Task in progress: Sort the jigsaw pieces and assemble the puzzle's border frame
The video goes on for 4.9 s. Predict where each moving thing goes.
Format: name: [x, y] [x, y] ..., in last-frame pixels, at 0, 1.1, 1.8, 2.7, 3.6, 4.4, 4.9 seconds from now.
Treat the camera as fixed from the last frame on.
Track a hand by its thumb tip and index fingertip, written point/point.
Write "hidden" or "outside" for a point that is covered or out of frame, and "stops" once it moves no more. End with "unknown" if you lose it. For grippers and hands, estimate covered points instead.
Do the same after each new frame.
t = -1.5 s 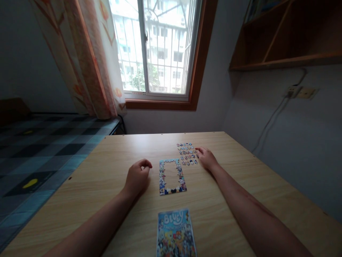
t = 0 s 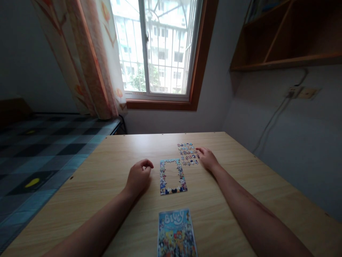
left hand: [149, 168]/[152, 169] [149, 168]/[152, 169] [146, 166]/[144, 159] [146, 155]/[141, 149] [146, 145]/[140, 142] [146, 145]/[142, 143] [144, 145]/[145, 144]
right hand: [199, 152]/[195, 150] [207, 153]/[203, 149] unknown

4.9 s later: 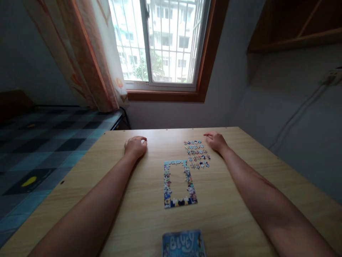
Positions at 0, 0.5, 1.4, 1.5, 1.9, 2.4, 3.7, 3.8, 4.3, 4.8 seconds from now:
left hand: [145, 141]/[146, 140] [144, 132]/[146, 140] [139, 134]/[141, 142] stops
right hand: [208, 137]/[203, 135] [209, 135]/[205, 134] [198, 136]/[194, 134] [197, 136]/[194, 135] [203, 134]/[197, 132] [203, 134]/[197, 132] [204, 138]/[201, 137] [204, 139]/[201, 139] [204, 144]/[200, 145] [204, 152]/[200, 150]

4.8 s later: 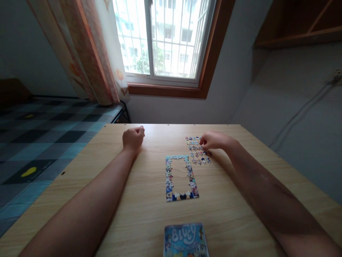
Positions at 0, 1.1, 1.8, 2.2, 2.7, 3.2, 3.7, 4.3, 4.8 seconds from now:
light blue and white jigsaw piece: [203, 146] [201, 146] [187, 155] [187, 155] [184, 157] stops
right hand: [205, 149]/[201, 147] [202, 149]/[205, 148] [187, 158]/[186, 155] [187, 157]/[187, 153] [186, 159]/[185, 156] [186, 158]/[186, 156] [185, 163]/[183, 159] [185, 161]/[183, 160] [185, 152]/[183, 153]

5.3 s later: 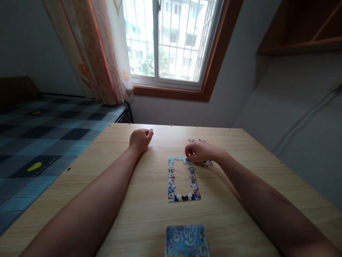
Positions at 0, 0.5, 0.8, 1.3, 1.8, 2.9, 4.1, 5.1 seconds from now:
right hand: [187, 159]/[189, 158] [216, 130]/[215, 127] [218, 136]/[217, 130] [217, 139]/[212, 137] [215, 142]/[211, 140] [211, 139]/[209, 137] [198, 145]/[197, 142] [198, 144]/[198, 143]

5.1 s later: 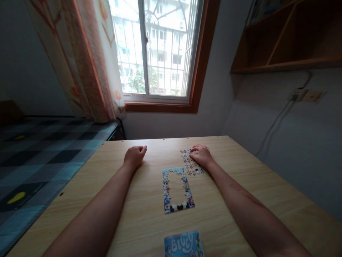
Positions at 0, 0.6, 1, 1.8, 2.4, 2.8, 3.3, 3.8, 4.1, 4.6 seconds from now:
pale blue patterned jigsaw piece: [191, 152] [185, 150] [180, 158] [177, 167] [175, 170] stops
right hand: [190, 155]/[190, 153] [184, 151]/[184, 147] [179, 156]/[176, 154] [179, 166]/[177, 163] [177, 169]/[176, 167] [177, 171]/[175, 169] [180, 172]/[177, 170] stops

